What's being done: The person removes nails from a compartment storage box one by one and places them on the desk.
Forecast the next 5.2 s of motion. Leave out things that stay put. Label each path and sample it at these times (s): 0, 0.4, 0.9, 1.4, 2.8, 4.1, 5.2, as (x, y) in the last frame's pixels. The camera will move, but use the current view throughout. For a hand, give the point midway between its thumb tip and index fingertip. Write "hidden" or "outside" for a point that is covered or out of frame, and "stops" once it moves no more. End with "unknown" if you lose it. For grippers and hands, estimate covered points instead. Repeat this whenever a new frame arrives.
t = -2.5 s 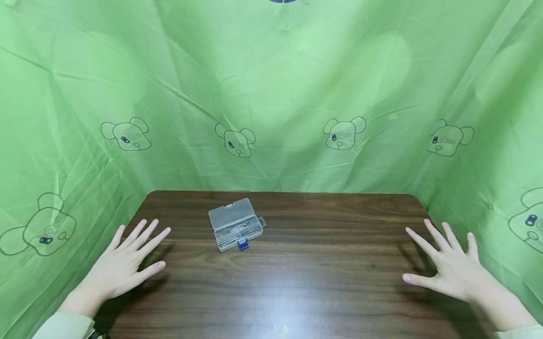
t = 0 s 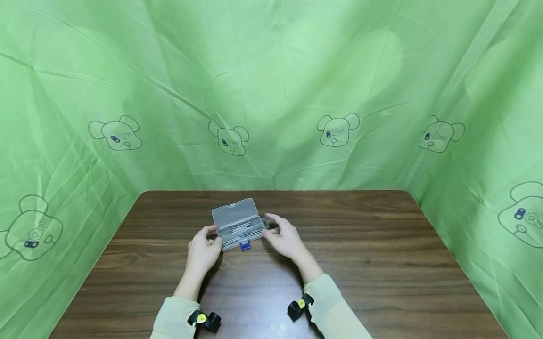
clear plastic storage box with blue latch: (238, 225) (250, 229) (271, 229) (283, 232) stops
left hand: (215, 234) (227, 236) (247, 236) (260, 238) (261, 243) stops
right hand: (262, 225) (273, 230) (292, 233) (304, 235) (292, 226) (281, 241) (281, 243)

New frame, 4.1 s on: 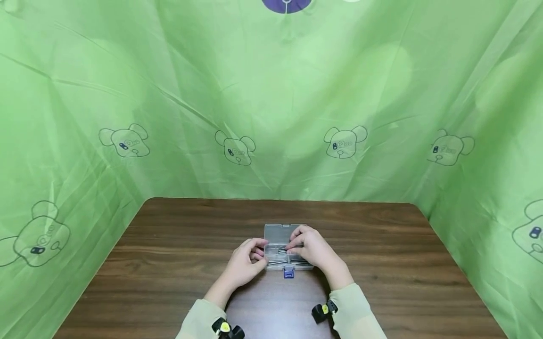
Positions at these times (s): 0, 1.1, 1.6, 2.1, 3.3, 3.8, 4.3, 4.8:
thin metal nail: hidden hidden hidden hidden hidden (324, 218) (346, 218) (334, 227)
right hand: (286, 253) (285, 255) (285, 256) (285, 255) (289, 240) (323, 222) (346, 223) (335, 229)

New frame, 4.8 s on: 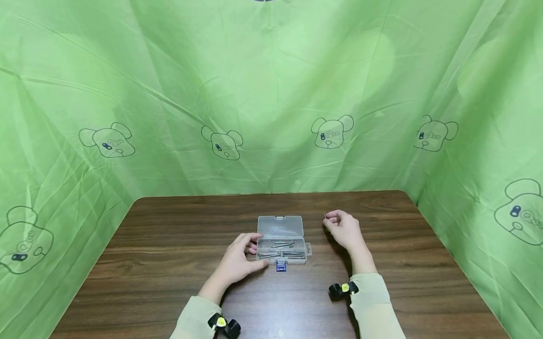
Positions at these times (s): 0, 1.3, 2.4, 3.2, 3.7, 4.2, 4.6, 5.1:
right hand: (326, 220) (320, 225) (289, 225) (275, 237) (275, 241) (281, 246) (281, 247) (284, 249)

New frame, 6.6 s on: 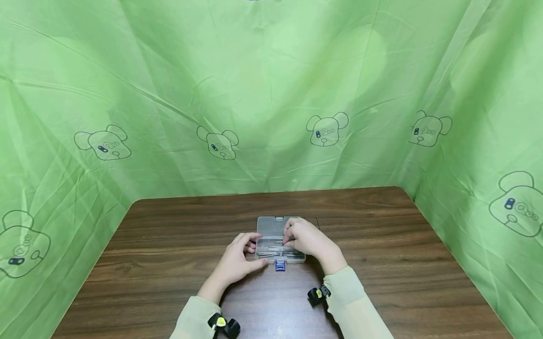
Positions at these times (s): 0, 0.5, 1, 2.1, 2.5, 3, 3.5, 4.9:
thin metal nail: hidden hidden hidden hidden hidden (293, 218) (322, 200) (325, 226)
right hand: (283, 248) (284, 248) (284, 249) (284, 240) (283, 236) (292, 221) (325, 204) (326, 226)

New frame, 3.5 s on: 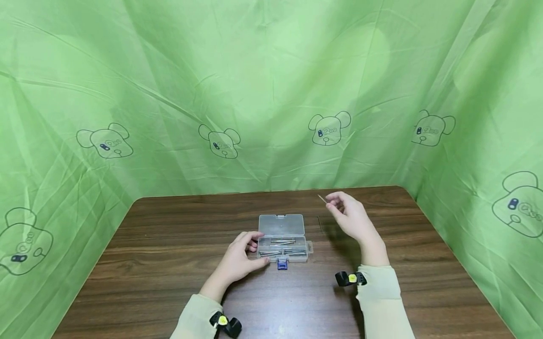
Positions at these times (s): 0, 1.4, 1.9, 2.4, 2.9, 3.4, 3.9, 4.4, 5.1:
thin metal nail: (324, 200) (326, 225) stops
right hand: (327, 203) (328, 225) (328, 225) (328, 224) (324, 217) (308, 214) (285, 222) (271, 236) (274, 243)

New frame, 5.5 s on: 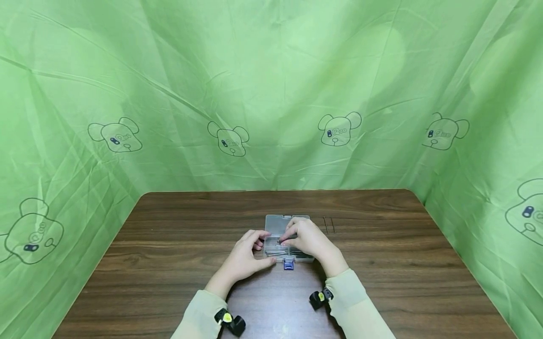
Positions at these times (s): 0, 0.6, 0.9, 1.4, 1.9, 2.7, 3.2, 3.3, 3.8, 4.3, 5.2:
thin metal nail: hidden hidden hidden hidden hidden hidden (290, 229) (291, 228) (296, 224) (293, 224) (339, 209)
right hand: (280, 245) (281, 247) (282, 247) (282, 248) (284, 246) (284, 242) (289, 234) (291, 232) (295, 228) (291, 227) (337, 210)

